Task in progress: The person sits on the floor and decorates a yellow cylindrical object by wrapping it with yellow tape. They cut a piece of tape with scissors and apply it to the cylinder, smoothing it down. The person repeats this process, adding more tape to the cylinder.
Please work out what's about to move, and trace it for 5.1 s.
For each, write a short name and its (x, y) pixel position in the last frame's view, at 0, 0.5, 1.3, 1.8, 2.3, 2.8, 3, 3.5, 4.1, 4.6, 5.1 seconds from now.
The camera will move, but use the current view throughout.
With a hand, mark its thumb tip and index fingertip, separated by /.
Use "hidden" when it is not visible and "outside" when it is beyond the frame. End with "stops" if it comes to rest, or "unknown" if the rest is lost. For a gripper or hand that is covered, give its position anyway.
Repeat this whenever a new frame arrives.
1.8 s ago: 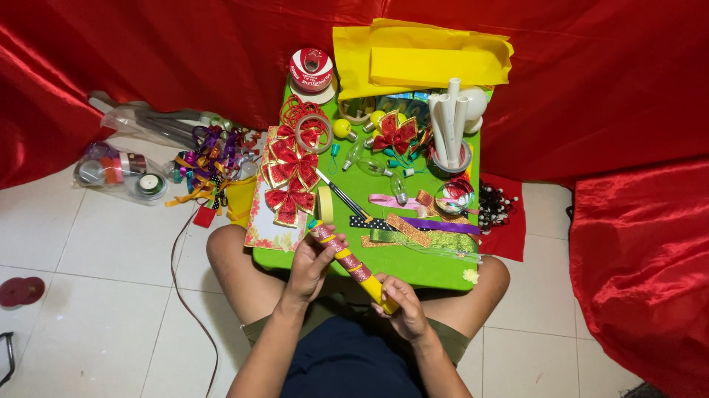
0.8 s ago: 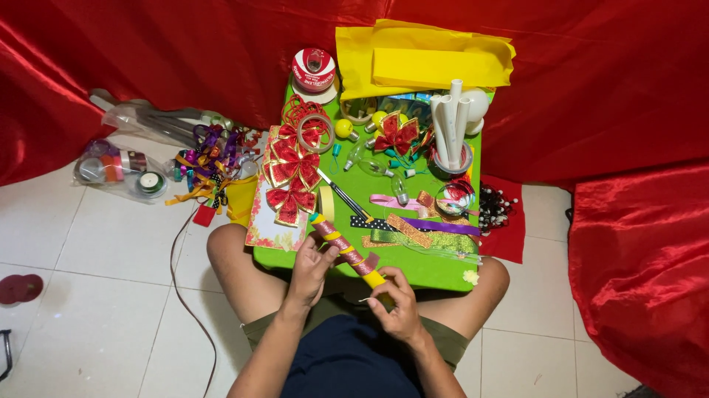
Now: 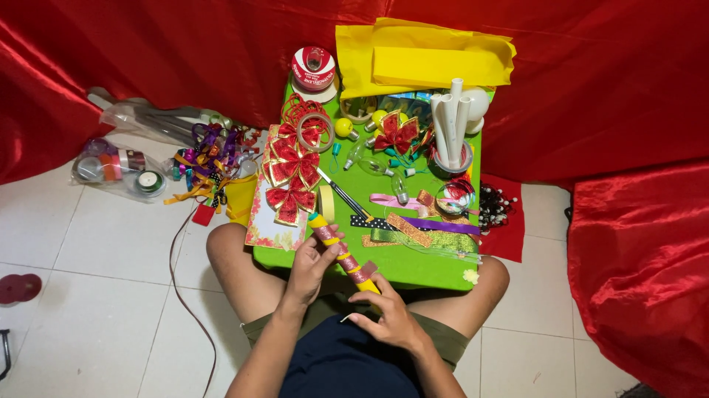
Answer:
small piece of pale yellow tape: (346, 318) (343, 310) (360, 309) (360, 316) (363, 313) (353, 311) (361, 315) (362, 312) (349, 312) stops
left hand: (337, 247)/(336, 227) (340, 248)/(332, 226) (339, 247)/(333, 217) (345, 254)/(337, 225) (346, 259)/(343, 228) (346, 256)/(342, 232) (346, 257)/(343, 233) (345, 252)/(331, 226) (351, 255)/(341, 251) (353, 257)/(333, 254) (352, 260)/(339, 237)
right hand: (350, 316)/(350, 302) (350, 310)/(352, 292) (363, 307)/(354, 301) (363, 312)/(357, 309) (366, 310)/(361, 309) (358, 309)/(356, 303) (364, 313)/(355, 307) (367, 310)/(357, 304) (356, 311)/(353, 295) stops

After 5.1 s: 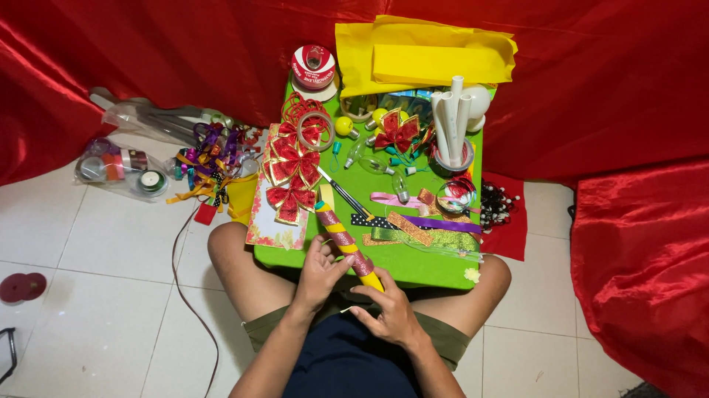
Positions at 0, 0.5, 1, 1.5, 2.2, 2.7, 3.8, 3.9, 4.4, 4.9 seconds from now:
left hand: (353, 259)/(339, 236) (355, 259)/(344, 237) (355, 257)/(344, 235) (349, 252)/(345, 234) (346, 252)/(343, 237) (342, 247)/(333, 234) (345, 253)/(342, 240) (345, 255)/(341, 239) (346, 251)/(332, 225) (342, 247)/(333, 237)
right hand: (352, 309)/(353, 290) (349, 308)/(352, 289) (348, 305)/(354, 285) (351, 305)/(356, 285) (395, 287)/(377, 261) (404, 294)/(384, 268) (419, 271)/(391, 254) (417, 271)/(390, 254) (409, 262)/(380, 258) (417, 261)/(381, 269)

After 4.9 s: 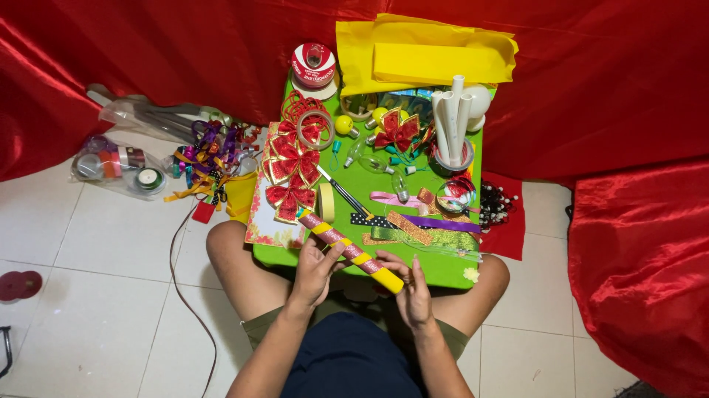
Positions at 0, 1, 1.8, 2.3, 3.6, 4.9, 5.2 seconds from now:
yellow tube wrapped with pink glitter ribbon: (350, 251) (364, 261) (356, 247) (352, 245) (348, 248) stops
left hand: (341, 245)/(332, 235) (361, 261)/(363, 248) (369, 262)/(365, 243) (376, 268)/(358, 232) (373, 275)/(347, 227) (378, 276)/(355, 235) (372, 270)/(351, 231)
right hand: (417, 260)/(381, 268) (397, 264)/(381, 275) (386, 282)/(381, 263) (391, 290)/(401, 245) (412, 262)/(379, 262) (389, 287)/(384, 259) (396, 286)/(393, 260)

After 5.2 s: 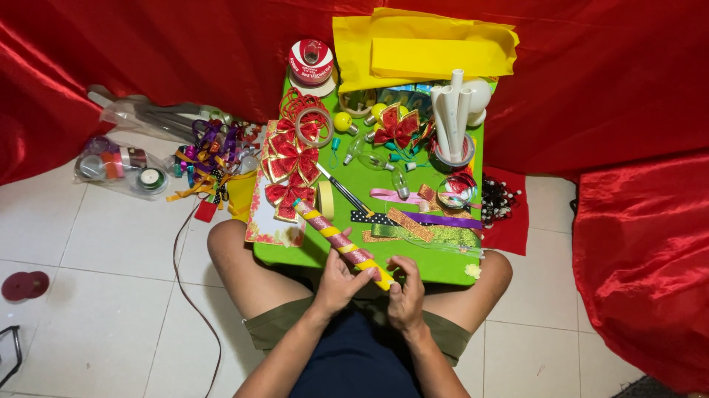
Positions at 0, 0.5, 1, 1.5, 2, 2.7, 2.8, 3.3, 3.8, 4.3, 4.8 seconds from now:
yellow tube wrapped with pink glitter ribbon: (345, 245) (336, 240) (350, 246) (362, 248) (362, 247) (359, 247) (359, 247) (346, 236) (337, 244) (336, 254) (337, 259)
small piece of pale yellow tape: (382, 290) (376, 303) (389, 293) (371, 289) (369, 289) (366, 288) (366, 287) (372, 275) hidden hidden hidden
left hand: (372, 269)/(350, 230) (366, 266)/(345, 227) (369, 275)/(361, 232) (372, 281)/(373, 248) (372, 280)/(373, 246) (370, 279)/(371, 244) (370, 279)/(372, 240) (366, 267)/(357, 225) (371, 269)/(345, 229) (374, 274)/(347, 234) (378, 274)/(375, 266)
right hand: (396, 285)/(393, 259) (381, 307)/(381, 280) (394, 294)/(391, 278) (382, 299)/(384, 298) (382, 305)/(381, 300) (374, 306)/(374, 299) (373, 307)/(373, 299) (395, 290)/(401, 275) (376, 274)/(379, 263) (379, 274)/(380, 265) (389, 268)/(388, 266)

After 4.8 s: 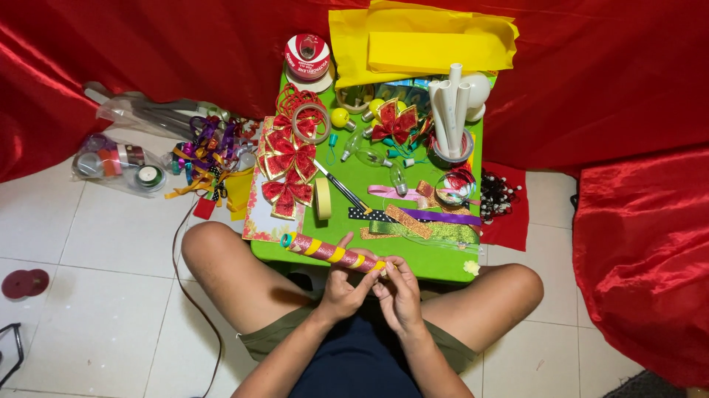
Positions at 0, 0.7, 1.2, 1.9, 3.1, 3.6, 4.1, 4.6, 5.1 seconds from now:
yellow tube wrapped with pink glitter ribbon: (336, 255) (338, 225) (354, 223) (355, 229) (360, 226) stops
left hand: (377, 270)/(374, 262) (363, 251)/(348, 212) (362, 244)/(360, 219) (362, 245)/(360, 231) (359, 230)/(370, 226) (349, 221)/(356, 207) (352, 219)/(357, 206) (361, 229)/(365, 213) (358, 226)/(362, 215)
right hand: (388, 264)/(387, 262) (369, 270)/(375, 246) (365, 269)/(365, 250) (362, 275)/(368, 251) (372, 264)/(379, 260) (368, 257)/(375, 255) stops

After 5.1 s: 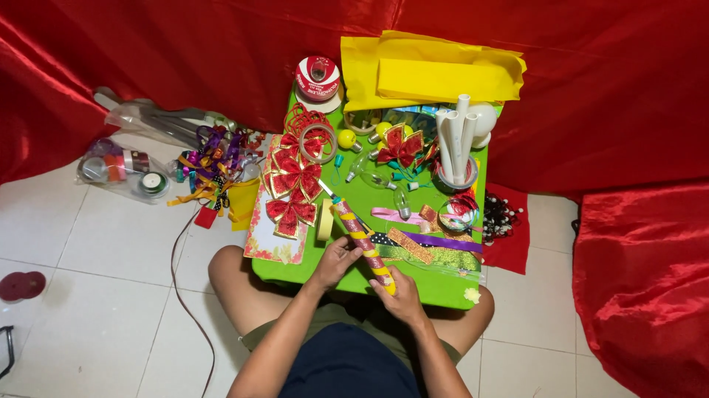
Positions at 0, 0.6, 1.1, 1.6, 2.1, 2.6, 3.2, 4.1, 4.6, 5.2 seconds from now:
yellow tube wrapped with pink glitter ribbon: (364, 245) (368, 242) (361, 238) (357, 238) (359, 239) (360, 239) (361, 241) (382, 274) (383, 284) (393, 282)
left hand: (362, 250)/(367, 239) (373, 260)/(380, 247) (362, 252)/(370, 239) (360, 251)/(370, 235) (363, 253)/(368, 241) (365, 254)/(368, 241) (365, 255)/(370, 241) (368, 295)/(378, 279) (366, 301)/(378, 289) (375, 303)/(385, 286)
right hand: (373, 283)/(381, 281) (373, 282)/(381, 279) (391, 277)/(376, 273) (384, 272)/(373, 263) (378, 276)/(370, 266) (377, 274)/(365, 272) (382, 278)/(365, 270) (425, 266)/(422, 244) (414, 261)/(411, 247) (430, 260)/(422, 250)

